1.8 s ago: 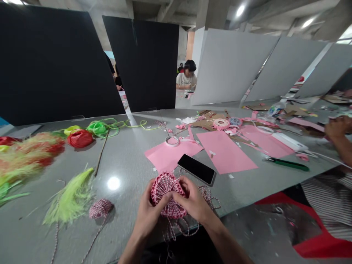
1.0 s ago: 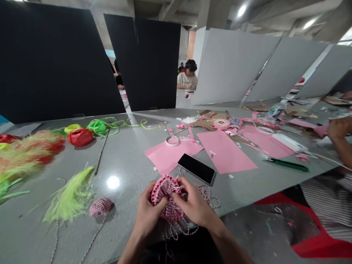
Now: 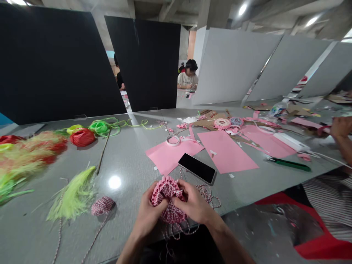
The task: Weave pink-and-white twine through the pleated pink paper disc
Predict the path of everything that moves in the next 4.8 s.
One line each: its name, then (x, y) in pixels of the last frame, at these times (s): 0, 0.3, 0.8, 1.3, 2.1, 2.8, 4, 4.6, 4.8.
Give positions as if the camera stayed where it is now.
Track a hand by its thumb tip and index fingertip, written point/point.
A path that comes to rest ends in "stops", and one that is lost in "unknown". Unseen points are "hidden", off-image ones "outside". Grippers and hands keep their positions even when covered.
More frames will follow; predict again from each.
pleated pink paper disc woven with twine: (169, 199) (170, 200) (170, 199) (168, 197) (170, 196) (167, 194) (169, 188) (167, 186) (166, 187)
left hand: (170, 197)/(168, 187) (166, 196)/(164, 182) (169, 199)/(169, 187) (168, 195)/(168, 185) (169, 196)/(170, 186) (160, 195)/(160, 183) (164, 185)/(161, 175) (157, 185)/(156, 176) (154, 185)/(153, 176)
right hand: (171, 200)/(168, 188) (170, 196)/(168, 188) (170, 196)/(166, 189) (169, 197)/(168, 183) (172, 193)/(171, 187) (170, 190)/(169, 182) (175, 174)/(172, 173) (201, 177)/(202, 168) (200, 175)/(203, 162)

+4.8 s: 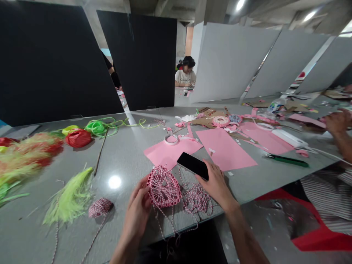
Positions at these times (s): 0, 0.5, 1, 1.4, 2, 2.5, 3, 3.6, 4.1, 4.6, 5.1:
pleated pink paper disc woven with twine: (164, 187) (158, 187) (156, 185) (154, 186) (154, 184) (165, 191) (159, 187) (89, 181) (144, 177) (138, 175) (155, 177)
loose pink-and-white twine: (197, 199) (197, 199) (197, 199) (197, 199) (198, 195) (196, 195) (195, 193) (200, 194) (200, 192) (198, 198) (200, 196)
black smartphone: (194, 166) (207, 159) (211, 160) stops
left hand: (152, 186)/(151, 177) (146, 188)/(144, 179) (143, 185)/(141, 176) (141, 183)/(140, 172) (148, 185)/(140, 171) (157, 190)/(154, 175) (152, 185)/(146, 172) (84, 185)/(64, 172) (135, 178)/(123, 163) (128, 176)/(115, 162) (144, 180)/(132, 163)
right hand: (199, 174)/(202, 161) (207, 164)/(218, 159) (197, 164)/(191, 164) (190, 161)/(188, 163) (191, 151)/(188, 151) (172, 173)/(170, 169) (182, 161)/(180, 160) (240, 148)/(239, 145) (164, 202)/(162, 178) (184, 198)/(182, 201) (168, 213)/(163, 221)

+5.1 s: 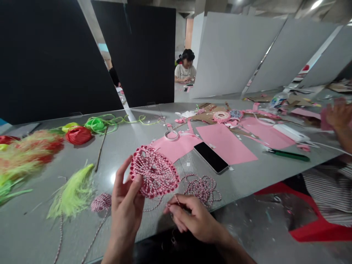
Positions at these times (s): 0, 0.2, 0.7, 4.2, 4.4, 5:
pleated pink paper disc woven with twine: (154, 172) (145, 169) (145, 166) hidden (161, 166) (169, 169)
left hand: (143, 175)/(131, 158) (137, 170)/(123, 156) (137, 167)/(122, 154) unknown
right hand: (168, 206)/(164, 215) (182, 203)/(178, 213) (196, 206)/(189, 211) unknown

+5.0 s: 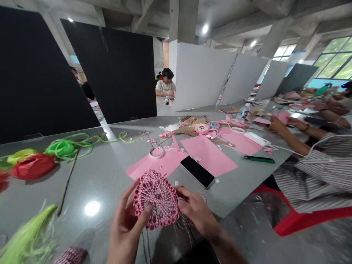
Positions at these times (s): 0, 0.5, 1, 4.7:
pleated pink paper disc woven with twine: (156, 200) (169, 208) (180, 203) (145, 179)
loose pink-and-white twine: (184, 222) hidden hidden (197, 189)
left hand: (150, 202)/(138, 181) (164, 210)/(152, 181) (173, 208)/(167, 186) (144, 185)/(130, 178)
right hand: (174, 200)/(165, 197) (177, 200)/(176, 199) (187, 187)/(184, 192) (228, 193)/(216, 191)

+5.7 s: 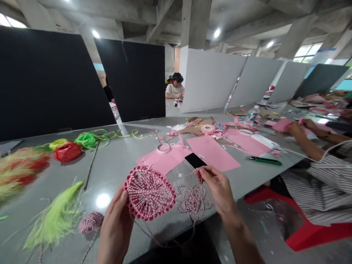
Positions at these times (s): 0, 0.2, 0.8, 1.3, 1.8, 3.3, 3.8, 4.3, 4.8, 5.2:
pleated pink paper disc woven with twine: (150, 193) (151, 192) (145, 186) (153, 194) (161, 197) hidden (133, 180) (134, 180) (140, 183) (147, 184)
loose pink-and-white twine: (192, 200) (191, 198) (190, 196) (194, 191) (197, 191) (194, 193) (184, 194) stops
left hand: (127, 189)/(131, 180) (132, 182)/(136, 178) (128, 179)/(128, 177) (144, 175)/(149, 172) (159, 196)/(159, 175) unknown
right hand: (199, 169)/(197, 171) (200, 166)/(198, 169) (192, 169)/(191, 168) (162, 192)/(161, 193) (164, 185)/(163, 185) (158, 186)/(158, 187) (173, 190)/(174, 193) (188, 181)/(184, 182) (177, 177)/(178, 165) (179, 174)/(178, 166)

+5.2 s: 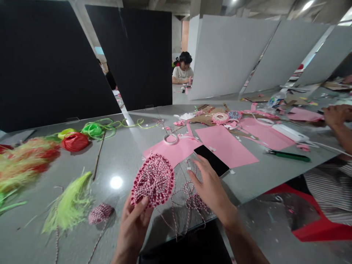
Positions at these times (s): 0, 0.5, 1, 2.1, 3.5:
pleated pink paper disc woven with twine: (153, 181) (164, 180) (152, 189) (157, 191) (155, 193)
left hand: (146, 196)/(139, 188) (158, 189)/(151, 170) (152, 187)/(144, 170) (162, 199)/(147, 171) (153, 189)/(150, 173)
right hand: (189, 171)/(187, 161) (175, 189)/(175, 182) (195, 172)/(191, 174) (204, 175)/(200, 172) (196, 176)/(194, 172)

